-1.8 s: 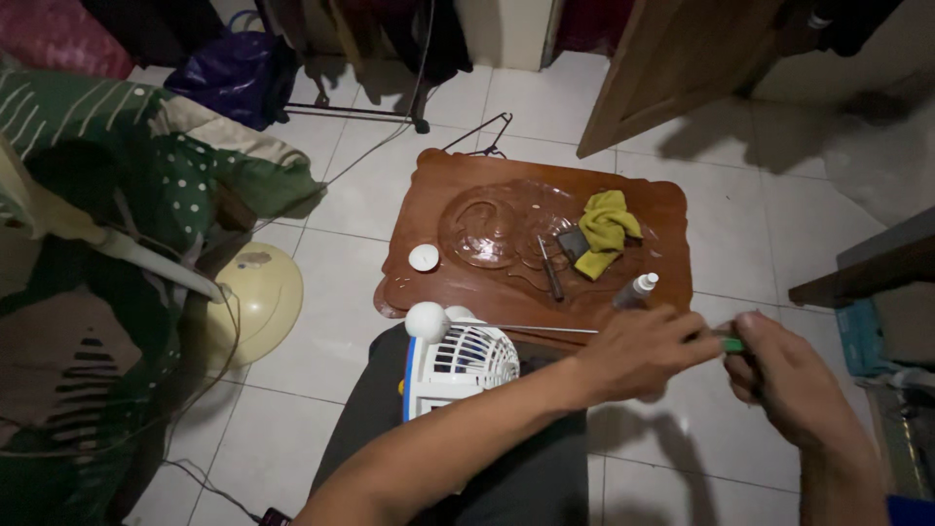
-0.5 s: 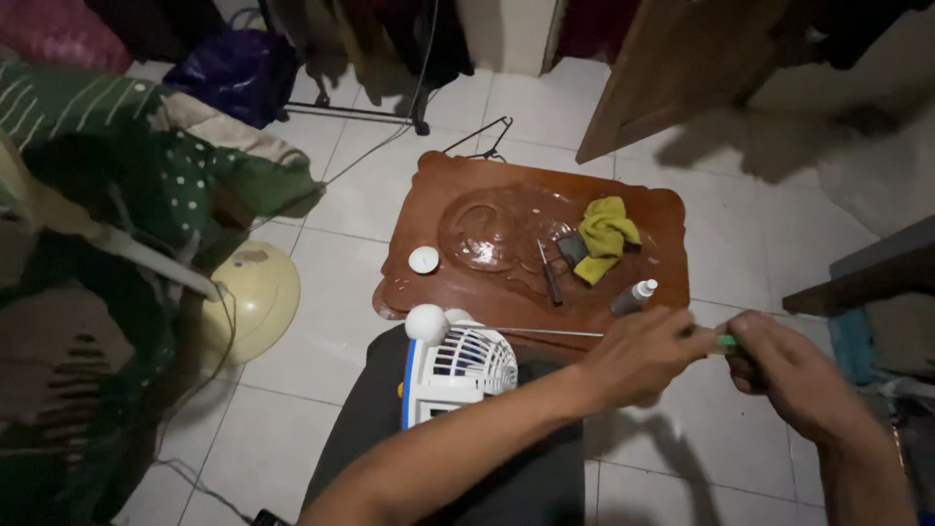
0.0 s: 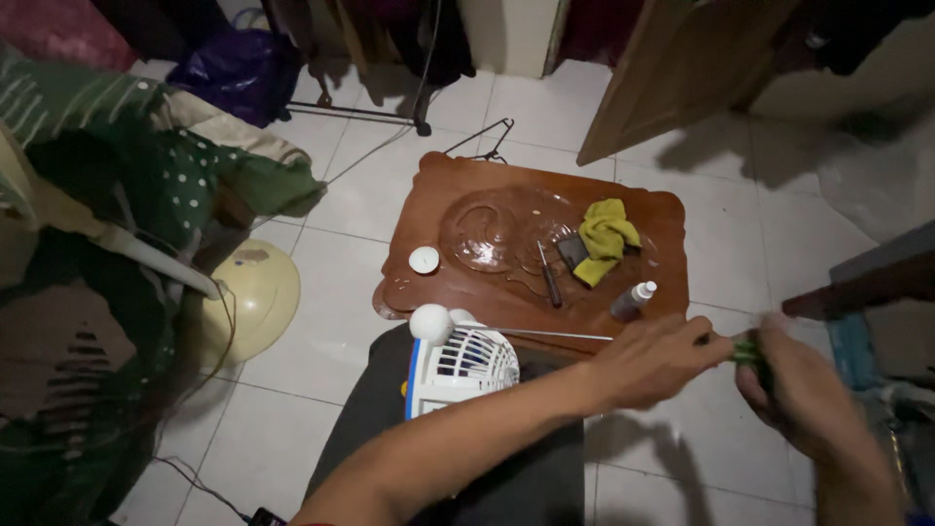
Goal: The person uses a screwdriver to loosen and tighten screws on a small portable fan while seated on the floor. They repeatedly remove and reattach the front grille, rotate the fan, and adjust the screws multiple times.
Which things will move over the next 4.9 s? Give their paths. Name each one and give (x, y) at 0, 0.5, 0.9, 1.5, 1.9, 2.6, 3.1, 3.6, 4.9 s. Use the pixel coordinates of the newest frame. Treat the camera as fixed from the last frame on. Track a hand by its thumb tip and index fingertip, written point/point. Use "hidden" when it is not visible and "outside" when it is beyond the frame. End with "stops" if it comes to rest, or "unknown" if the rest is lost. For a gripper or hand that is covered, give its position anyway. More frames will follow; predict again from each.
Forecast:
long green-handled screwdriver: (609, 339) (592, 341) (618, 337) (618, 337) (598, 344) (585, 346) (582, 335) (592, 346) (597, 338)
left hand: (698, 363)/(723, 347) (705, 360)/(701, 350) (709, 366)/(702, 349) (701, 369)/(695, 356) (679, 370)/(671, 360) (671, 374)/(672, 354) (666, 355)/(666, 341) (682, 360)/(677, 350) (684, 358)/(674, 343)
right hand: (747, 335)/(734, 357) (739, 354)/(722, 338) (736, 350)/(721, 340) (731, 346)/(719, 348) (695, 332)/(715, 388) (705, 394)/(702, 362) (712, 349)/(725, 368) (726, 378)/(716, 343) (724, 330)/(738, 348)

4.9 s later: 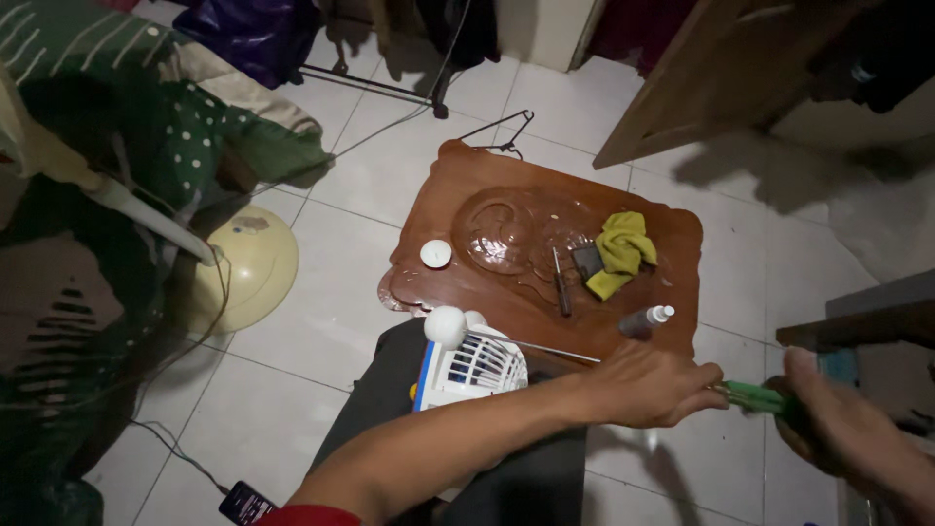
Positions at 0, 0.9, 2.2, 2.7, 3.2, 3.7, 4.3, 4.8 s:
blue and white Doraemon fan: (470, 380) (470, 380) (470, 380) (470, 380) (476, 406) (479, 406) (481, 418) (479, 409)
long green-handled screwdriver: (621, 367) (621, 365) (629, 366) (652, 378) (649, 383) (654, 407) (647, 422) (646, 419)
left hand: (718, 405)/(707, 386) (734, 414)/(721, 395) (725, 407)/(716, 390) (614, 390)/(630, 344) (469, 355)/(479, 312) (487, 385)/(491, 330) (492, 407)/(506, 350) (476, 393)/(494, 345)
right hand: (756, 377)/(767, 395) (770, 405)/(775, 410) (781, 390)/(767, 415) (772, 413)/(773, 390) (796, 407)/(785, 397) (805, 441)/(783, 437) (753, 442)/(755, 458) (760, 444)/(765, 431)

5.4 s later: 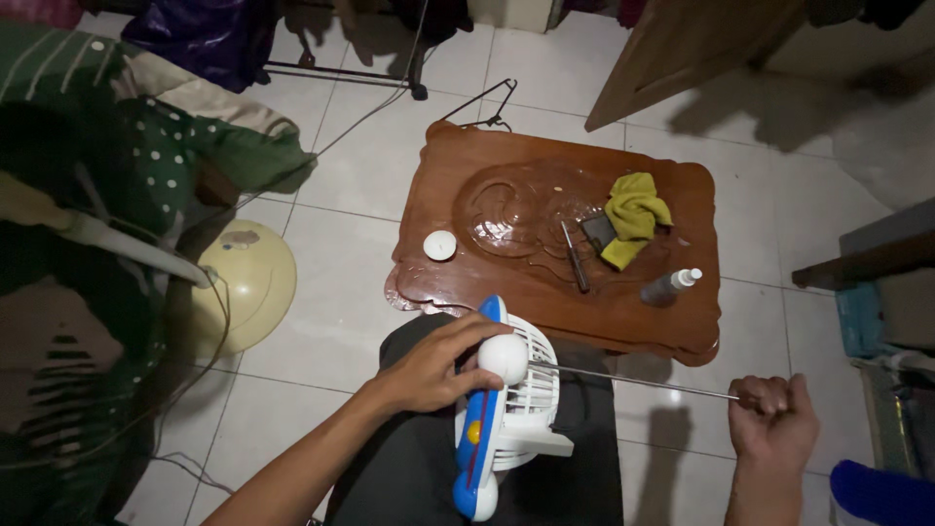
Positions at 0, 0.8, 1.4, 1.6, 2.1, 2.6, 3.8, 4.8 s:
blue and white Doraemon fan: (504, 406) (504, 402) (506, 405) (512, 408) (502, 411) (495, 416) (491, 410) (525, 318)
long green-handled screwdriver: (663, 386) (653, 374) (753, 388) (773, 437) (627, 368) (573, 419) (546, 411) (643, 423)
left hand: (497, 387)/(509, 332) (502, 382)/(514, 330) (505, 381)/(514, 325) (516, 384)/(523, 330) (525, 391)/(531, 333) (526, 419)/(538, 355) (503, 405)/(483, 356) (455, 293)/(438, 263)
right hand: (802, 379)/(790, 401) (773, 355)/(766, 368) (912, 407)/(906, 401) outside/(927, 396) (599, 352)/(607, 311) (539, 408)/(541, 357) (504, 396)/(526, 350) (629, 368)/(628, 342)

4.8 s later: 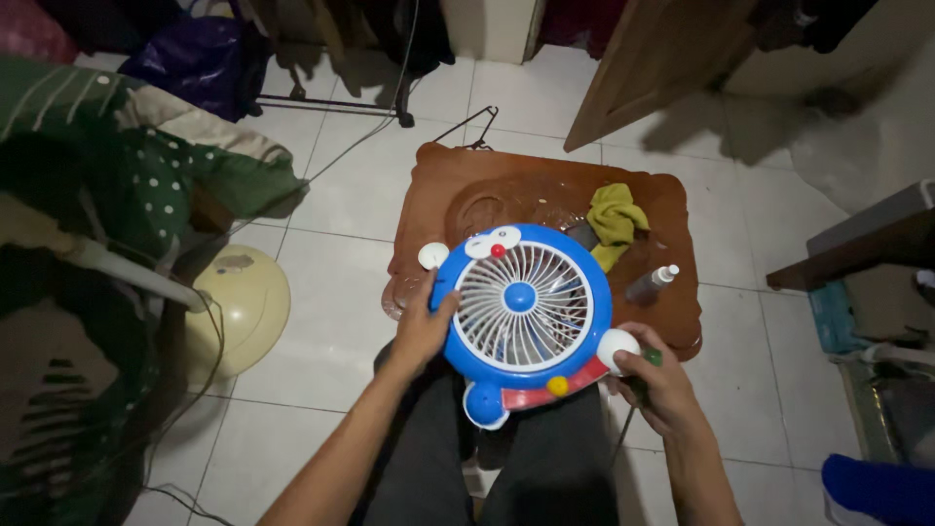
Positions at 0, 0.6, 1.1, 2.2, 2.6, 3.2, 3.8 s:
blue and white Doraemon fan: (522, 314) (504, 300) (503, 306) (510, 358) (490, 382) (476, 370) (462, 365)
long green-handled screwdriver: (636, 405) (586, 382) (590, 385) (562, 415) (563, 478) (523, 487) (516, 356)
left hand: (456, 296)/(438, 271) (445, 262)/(438, 235) (447, 270)/(442, 247) (464, 328)/(472, 328) (445, 379)/(453, 348) (413, 366)/(437, 339) (398, 347)/(421, 330)
right hand: (619, 354)/(616, 333) (560, 374)/(568, 340) (561, 382)/(577, 335) (517, 394)/(548, 365) (448, 401)/(479, 363) (403, 410)/(419, 356) (477, 343)/(487, 328)

